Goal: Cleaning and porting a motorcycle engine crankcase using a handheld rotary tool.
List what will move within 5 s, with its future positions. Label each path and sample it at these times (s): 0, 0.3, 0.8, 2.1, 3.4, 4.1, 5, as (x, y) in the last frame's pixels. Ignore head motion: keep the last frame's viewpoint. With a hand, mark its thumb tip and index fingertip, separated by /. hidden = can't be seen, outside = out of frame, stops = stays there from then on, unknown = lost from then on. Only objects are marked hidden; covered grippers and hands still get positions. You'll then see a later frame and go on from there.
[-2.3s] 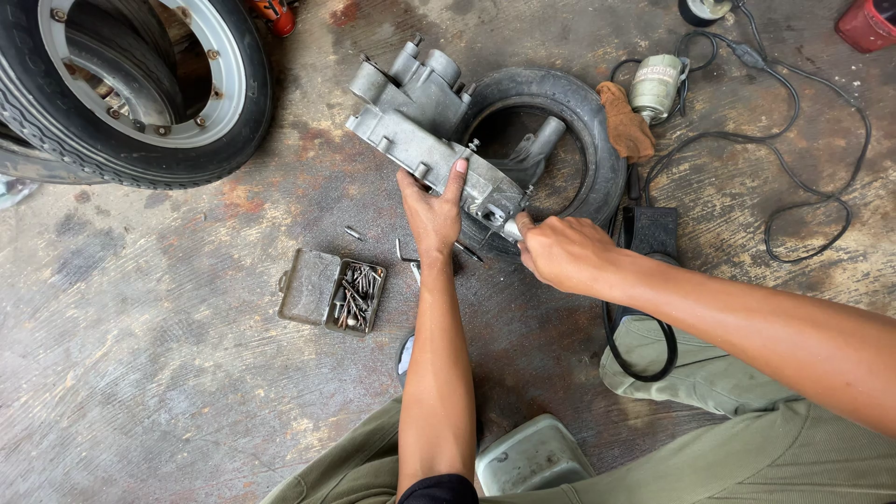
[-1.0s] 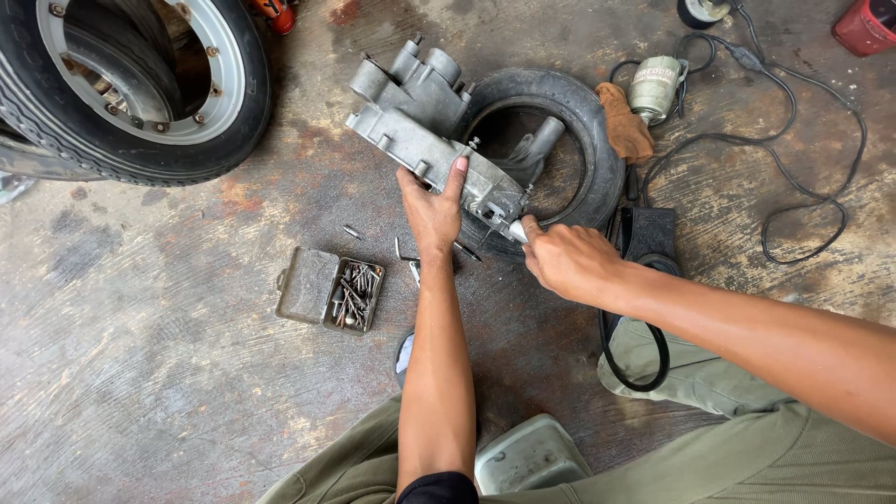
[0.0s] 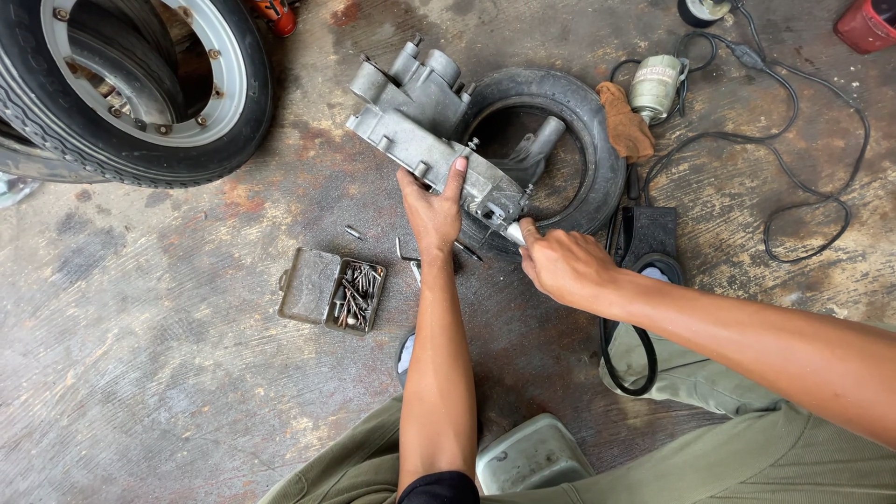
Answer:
grey metal engine crankcase: (427, 137) (427, 137) (427, 138) (428, 146) (426, 148) (426, 148) (424, 157)
silver rotary tool handpiece with flexible shaft: (518, 234) (517, 234) (515, 236) (513, 239) (506, 240) (517, 237) (571, 202)
left hand: (465, 162)/(424, 165) (467, 161)/(424, 165) (464, 163)/(423, 168) (464, 178)/(423, 176) (463, 182)/(421, 177) (464, 180)/(421, 176) (459, 194)/(414, 190)
right hand: (530, 244)/(529, 227) (530, 246)/(529, 228) (527, 246)/(527, 235) (529, 249)/(523, 230) (522, 252)/(518, 230) (531, 250)/(526, 228) (570, 225)/(562, 165)

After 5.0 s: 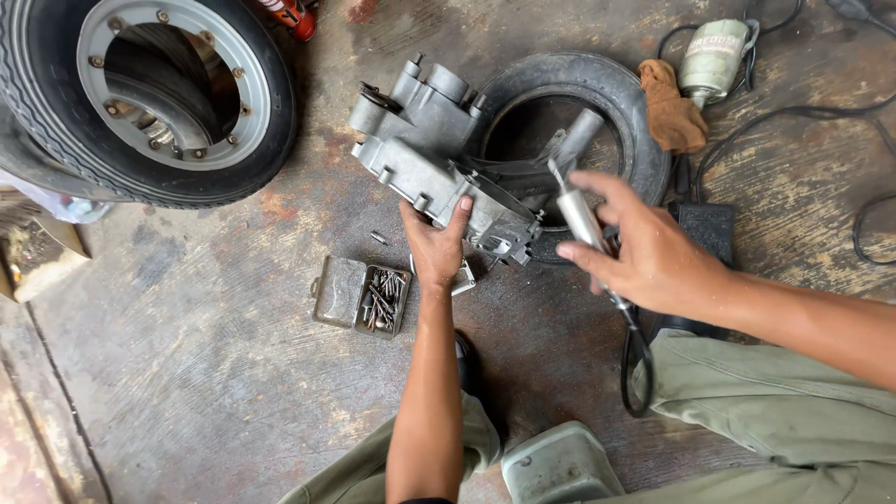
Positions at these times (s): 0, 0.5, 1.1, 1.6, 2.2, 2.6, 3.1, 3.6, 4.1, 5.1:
grey metal engine crankcase: (435, 161) (449, 168) (425, 142) (426, 124) (452, 94) stops
silver rotary tool handpiece with flexible shaft: (582, 224) (624, 146) (632, 229) (664, 272) (553, 302) (518, 299) (515, 282) (506, 275) stops
left hand: (472, 201)/(430, 194) (488, 191)/(432, 193) (464, 171)/(417, 174) (427, 124)/(417, 138) (465, 141)/(438, 147) (471, 150)/(446, 147) stops
right hand: (578, 251)/(573, 178) (642, 163)/(597, 128) (594, 221)/(637, 192) (634, 262)/(678, 230) (537, 300)/(542, 269) (506, 296)/(509, 271) (500, 284)/(504, 253) (491, 275)/(494, 245) (488, 271)/(490, 241) (493, 268)/(491, 237)

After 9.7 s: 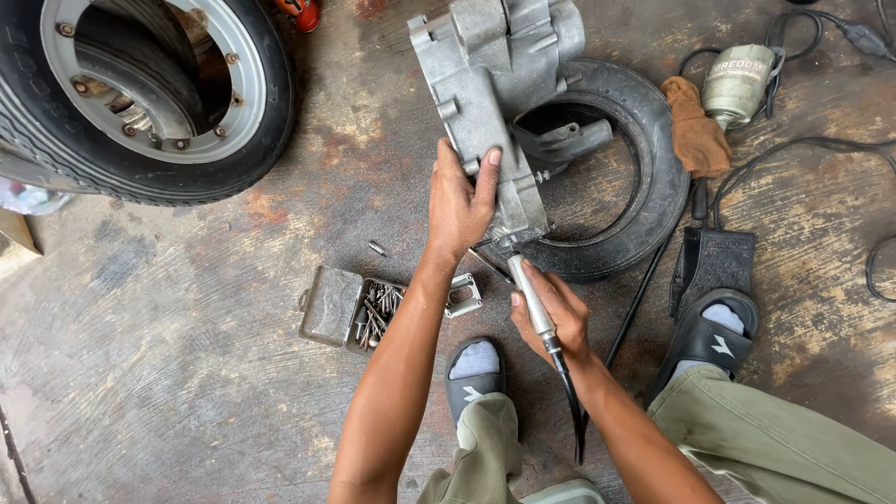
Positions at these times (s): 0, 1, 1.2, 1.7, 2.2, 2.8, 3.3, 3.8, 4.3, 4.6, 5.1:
silver rotary tool handpiece with flexible shaft: (531, 295) (534, 283) (535, 286) (534, 289) (530, 295) (522, 300) (521, 297) (520, 299) (525, 311) (538, 320) (523, 300)
right hand: (517, 296)/(522, 260) (519, 284)/(520, 250) (519, 285)/(519, 252) (518, 288)/(519, 254) (516, 297)/(519, 264) (505, 302)/(515, 269) (506, 298)/(516, 265) (504, 300)/(512, 270) (510, 312)/(519, 279) (522, 317)/(533, 285) (508, 302)/(517, 270)

